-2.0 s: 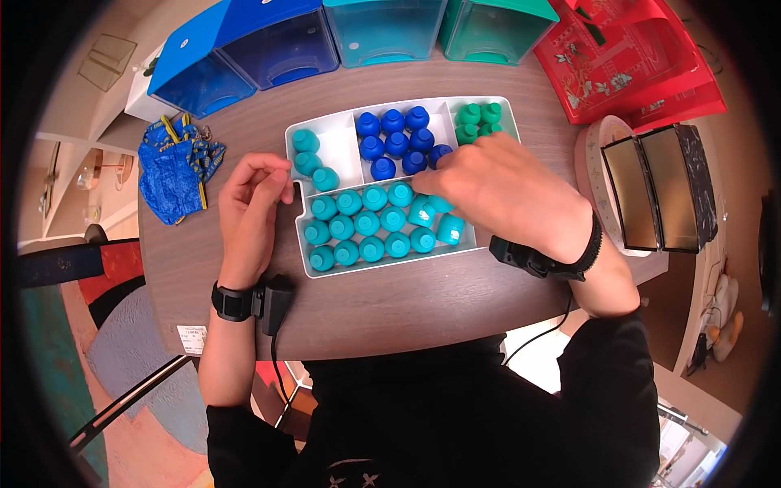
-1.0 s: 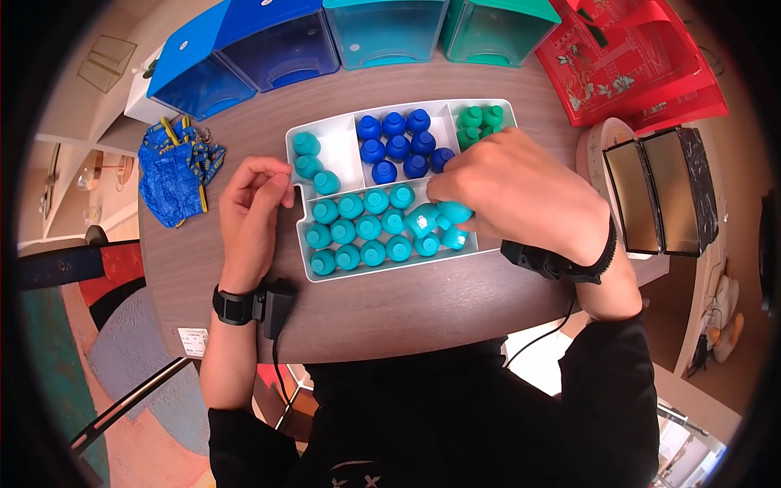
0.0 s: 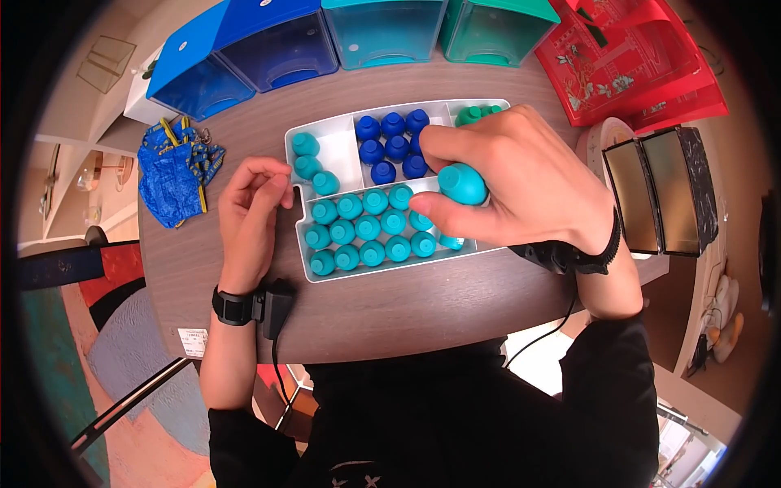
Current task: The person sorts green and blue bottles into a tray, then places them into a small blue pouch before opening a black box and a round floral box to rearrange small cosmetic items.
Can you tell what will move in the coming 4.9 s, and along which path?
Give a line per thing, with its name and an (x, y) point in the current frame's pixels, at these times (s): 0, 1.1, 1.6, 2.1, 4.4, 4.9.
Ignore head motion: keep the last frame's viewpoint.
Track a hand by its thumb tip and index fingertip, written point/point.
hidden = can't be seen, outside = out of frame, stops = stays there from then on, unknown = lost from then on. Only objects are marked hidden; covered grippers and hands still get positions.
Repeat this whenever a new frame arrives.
right hand: (424, 210)/(445, 167) (422, 211)/(428, 178) (457, 194)/(454, 171) (473, 205)/(481, 182) (457, 206)/(455, 184) (455, 192)/(451, 176)

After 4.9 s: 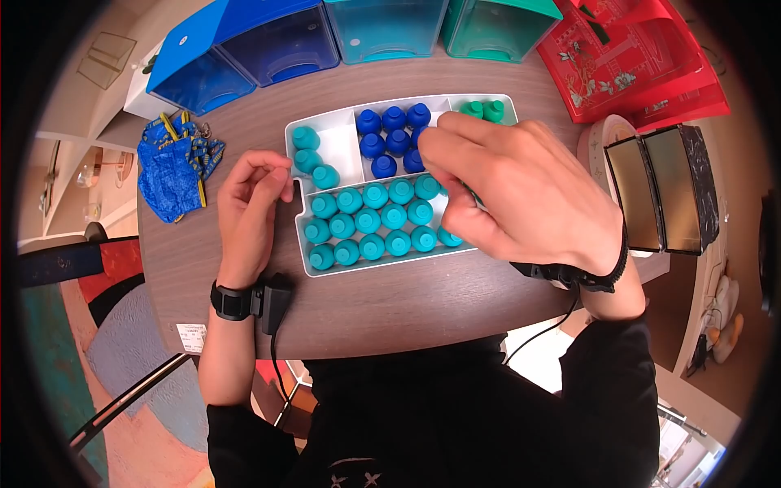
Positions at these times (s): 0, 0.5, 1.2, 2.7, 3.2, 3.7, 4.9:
small blue pouch with yellow zipper: (171, 177) (171, 177) (171, 177) (171, 177) (171, 177) (172, 169) (277, 100)
small teal bottle: hidden hidden hidden (443, 214) (436, 213) (435, 214) (443, 240)
left hand: (279, 173)/(286, 161) (279, 173)/(286, 161) (279, 173)/(286, 161) (280, 173)/(286, 161) (164, 162)/(146, 150) (193, 185)/(155, 150) (260, 120)/(301, 88)
right hand: (456, 185)/(453, 170) (450, 210)/(444, 185) (454, 230)/(439, 204) (471, 217)/(463, 204) (462, 216)/(455, 195) (453, 219)/(446, 199) (341, 148)/(262, 91)

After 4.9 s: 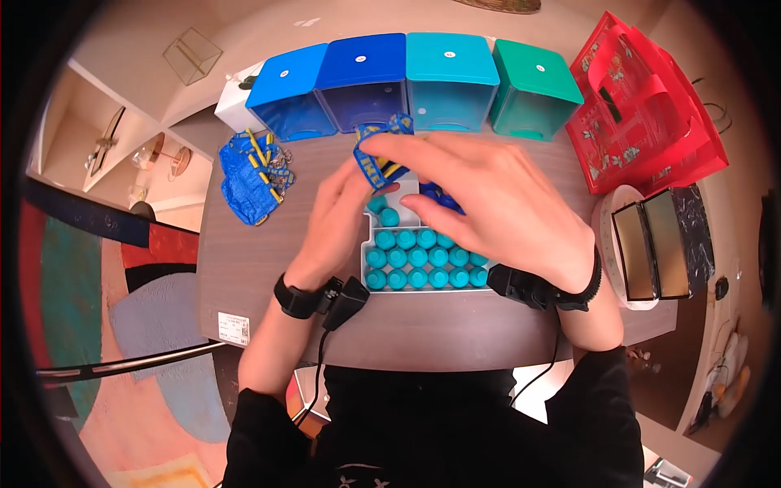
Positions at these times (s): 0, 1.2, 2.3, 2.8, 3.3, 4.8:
small blue pouch with yellow zipper: (382, 154) (387, 222) (389, 223) (384, 219) (381, 219) (350, 186)
left hand: (363, 163)/(391, 147) (382, 208)/(347, 129) (366, 200)/(392, 153) (374, 218)/(389, 154) (392, 223)/(387, 151) (353, 184)/(335, 142)
right hand: (423, 195)/(387, 150) (412, 238)/(420, 218) (415, 236)/(402, 217) (420, 228)/(419, 210) (413, 232)/(403, 212) (486, 213)/(473, 191)

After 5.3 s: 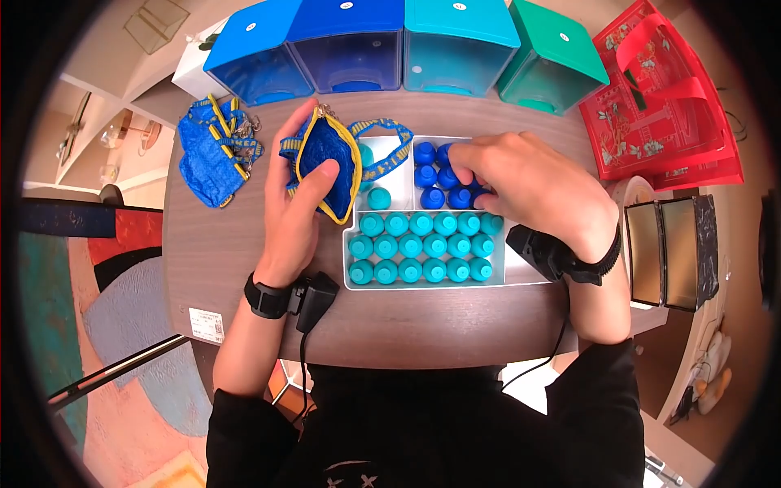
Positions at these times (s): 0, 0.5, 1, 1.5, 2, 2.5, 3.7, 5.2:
small blue pouch with yellow zipper: (327, 162) (312, 160) (287, 149) (301, 150) (306, 150) (310, 154) (329, 200) (331, 214)
three small teal bottles: (370, 182) (370, 182) (370, 182) (369, 187) (370, 188) (378, 184) (346, 200) (353, 194)
left hand: (334, 160)/(313, 108) (308, 152)/(292, 108) (275, 142)/(263, 104) (290, 140)/(284, 103) (296, 143)/(290, 105) (301, 145)/(296, 105) (313, 162)/(357, 122) (293, 152)/(347, 120)
right hand: (489, 197)/(480, 173) (467, 182)/(469, 162) (390, 193)/(353, 181) (384, 207)/(353, 188) (385, 207)/(357, 189) (397, 198)/(365, 185) (370, 237)/(335, 210) (380, 222)/(376, 200)

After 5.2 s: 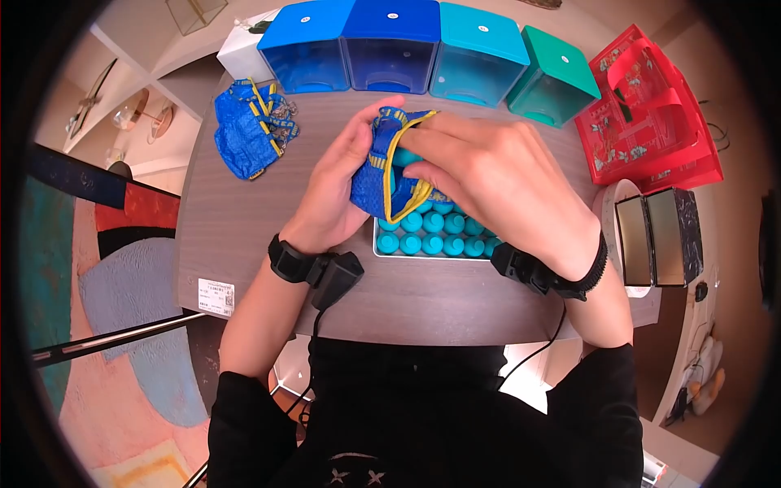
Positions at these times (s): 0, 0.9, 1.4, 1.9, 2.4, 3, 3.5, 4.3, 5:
small blue pouch with yellow zipper: (386, 171) (367, 172) (363, 167) (358, 172) (376, 184) (362, 163) (358, 154) (361, 156) (366, 156)
three small teal bottles: (405, 157) (386, 147) (377, 141) (375, 143) (382, 180) (369, 153) (356, 147) (360, 149) (364, 150)
small green bottle: hidden hidden hidden hidden hidden hidden (547, 179) (540, 171) (513, 183)
left hand: (358, 118)/(400, 103) (341, 123)/(401, 103) (332, 119)/(381, 118) (327, 124)/(378, 124) (337, 130)/(385, 118) (329, 122)/(369, 112) (326, 124)/(362, 126) (326, 125)/(370, 128) (333, 124)/(374, 129)
right hand: (431, 175)/(432, 155) (428, 154)/(407, 130) (414, 141)/(397, 125) (411, 149)/(393, 129) (407, 164)/(398, 148) (422, 195)/(419, 181) (551, 178)/(556, 166) (551, 175)/(550, 164) (509, 194)/(508, 174)

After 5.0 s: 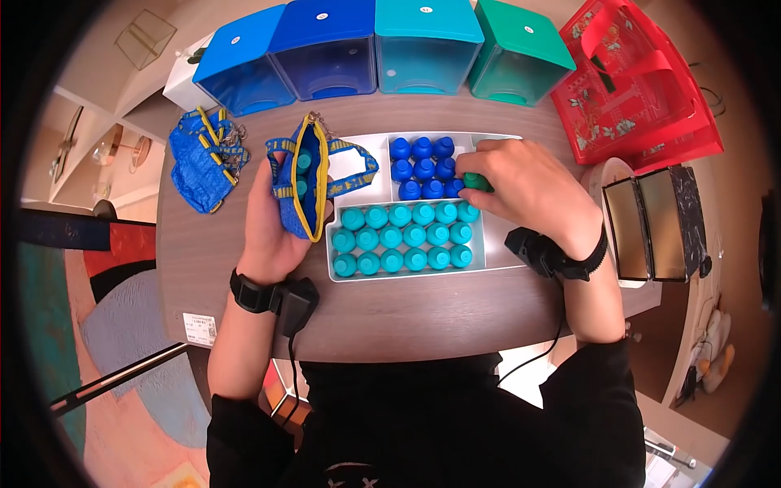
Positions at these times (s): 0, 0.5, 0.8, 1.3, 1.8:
small blue pouch with yellow zipper: (305, 179) (278, 188) (298, 188) (304, 192) (317, 181)
three small teal bottles: (303, 173) (278, 172) (298, 188) hidden hidden
small green bottle: (477, 182) (474, 180) (505, 162) (344, 160) (364, 189)
small dark blue bottle: (455, 188) (453, 188) (442, 176) (305, 183) (315, 176)
left hand: (266, 153)/(309, 149) (270, 158)/(312, 143) (262, 153)/(318, 142) (252, 161)/(307, 140) (269, 170)/(321, 145)
right hand: (473, 195)/(470, 172) (470, 194)/(466, 170) (473, 184)/(472, 153) (325, 178)/(336, 144) (350, 191)/(343, 156)

